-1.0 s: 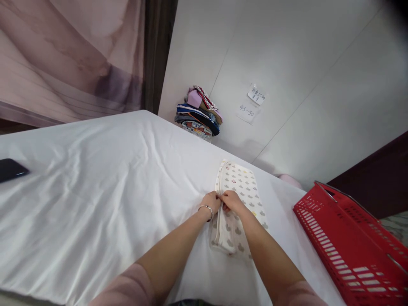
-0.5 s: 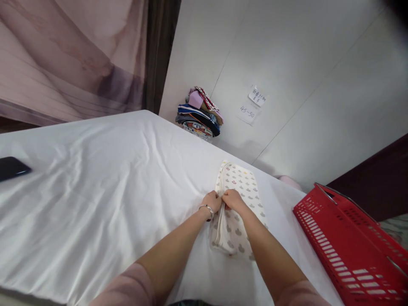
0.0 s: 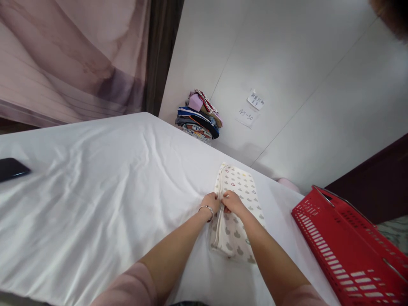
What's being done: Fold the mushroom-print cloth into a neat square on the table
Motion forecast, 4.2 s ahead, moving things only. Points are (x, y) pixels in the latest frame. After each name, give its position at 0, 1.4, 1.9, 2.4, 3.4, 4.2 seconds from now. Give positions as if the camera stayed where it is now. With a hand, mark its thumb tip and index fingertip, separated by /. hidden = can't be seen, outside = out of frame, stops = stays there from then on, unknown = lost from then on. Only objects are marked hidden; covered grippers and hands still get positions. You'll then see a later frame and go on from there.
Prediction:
cream mushroom-print cloth: (241, 205) (241, 206) (242, 206) (243, 207) (246, 217) (248, 217)
left hand: (217, 201)/(218, 200) (218, 201)/(217, 201) (217, 201)/(215, 196) (216, 201)/(216, 199) (215, 239)/(214, 241) (213, 240)/(212, 246)
right hand: (222, 202)/(222, 200) (225, 212)/(218, 202) (220, 197)/(215, 190) (225, 248)/(218, 230) (228, 245)/(223, 244) (224, 254)/(215, 240)

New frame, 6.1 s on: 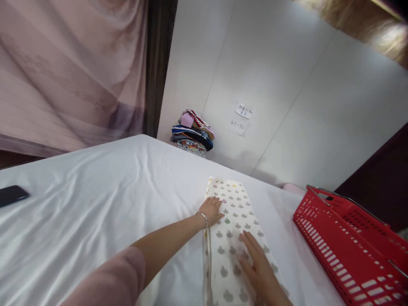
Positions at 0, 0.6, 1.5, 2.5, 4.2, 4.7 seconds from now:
cream mushroom-print cloth: (233, 233) (232, 222) (234, 231) (234, 229) (233, 245) (227, 208)
left hand: (223, 215)/(223, 203) (222, 191)/(217, 182) (197, 260)/(221, 249) (214, 279)/(230, 275) (208, 231)/(213, 230) (216, 188)/(211, 190)
right hand: (242, 257)/(241, 237) (214, 271)/(217, 246) (267, 256)/(270, 245) (272, 256)/(266, 243) (268, 270)/(259, 255) (249, 205)/(248, 206)

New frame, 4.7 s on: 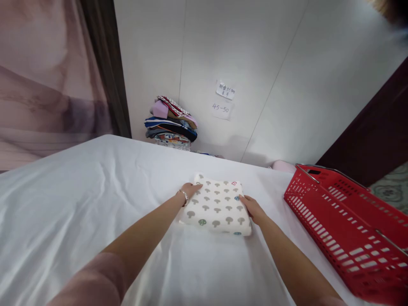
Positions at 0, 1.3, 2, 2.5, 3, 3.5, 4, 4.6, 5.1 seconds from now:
cream mushroom-print cloth: (216, 205) (212, 211) (196, 218) (186, 214) (184, 213) (179, 209) stops
left hand: (202, 186)/(197, 188) (194, 201)/(190, 196) (171, 196)/(162, 192) (180, 179)/(172, 170) (171, 200)/(167, 186) (190, 238)/(190, 230) (186, 256)/(195, 246) (197, 244)/(195, 241) (196, 247)/(198, 245)
right hand: (239, 197)/(238, 197) (234, 208)/(243, 200) (223, 200)/(223, 198) (211, 230)/(210, 229) (203, 225)/(202, 223) (218, 209)/(217, 205) (209, 219)/(208, 209) (209, 217)/(206, 213) (217, 198)/(216, 200)

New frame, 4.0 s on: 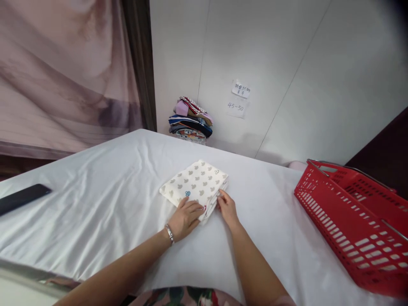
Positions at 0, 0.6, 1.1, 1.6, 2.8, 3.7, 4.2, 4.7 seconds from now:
left hand: (199, 218)/(207, 213) (208, 211)/(207, 210) (207, 213)/(208, 212) (207, 215)/(209, 212) (209, 217)/(210, 209) (212, 218)/(212, 205) (209, 212)/(209, 206) (205, 207)/(209, 204)
right hand: (219, 197)/(218, 190) (219, 196)/(216, 193) (227, 182)/(225, 184) unknown

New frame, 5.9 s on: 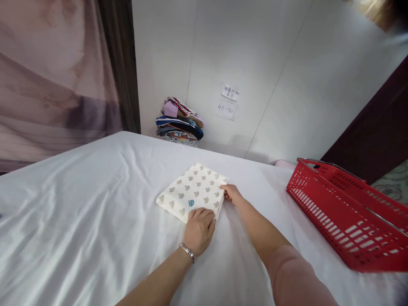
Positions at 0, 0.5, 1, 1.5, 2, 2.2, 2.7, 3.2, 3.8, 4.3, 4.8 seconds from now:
left hand: (214, 220)/(218, 220) (216, 222)/(219, 220) (218, 228)/(219, 221) (180, 202)/(182, 193) (173, 197)/(165, 191) (170, 195)/(168, 187) (176, 185)/(173, 176) (184, 208)/(182, 194) (182, 206)/(183, 199) (185, 212)/(186, 212) (185, 218)/(186, 212)
right hand: (220, 186)/(224, 189) (223, 181)/(224, 186) (208, 186)/(213, 178) (207, 186)/(213, 180) (209, 179)/(213, 176) (210, 178)/(214, 176) (207, 189)/(212, 180) (199, 179)/(202, 172) (217, 205)/(213, 199) (215, 205)/(209, 205) (215, 210)/(208, 208)

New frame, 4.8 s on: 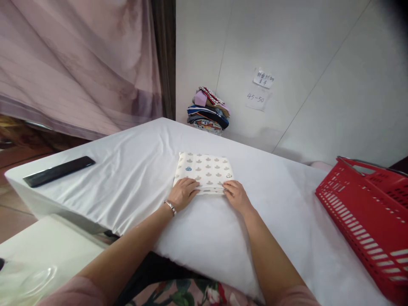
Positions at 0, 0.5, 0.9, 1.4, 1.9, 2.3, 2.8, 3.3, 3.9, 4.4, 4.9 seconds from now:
left hand: (198, 189)/(201, 186) (197, 189)/(200, 188) (198, 190)/(200, 186) (195, 186)/(201, 183) (198, 193)/(201, 189) (197, 189)/(199, 188) (196, 186)/(201, 183) (187, 191)/(197, 185) (169, 191)/(171, 189) (176, 191)/(174, 189) (183, 190)/(179, 184)
right hand: (225, 190)/(220, 187) (226, 189)/(221, 189) (225, 191)/(220, 188) (227, 190)/(222, 185) (226, 194)/(221, 188) (228, 192)/(222, 185) (232, 188)/(224, 182) (234, 191)/(225, 184) (233, 192)/(225, 186) (231, 194)/(224, 184) (228, 194)/(222, 185)

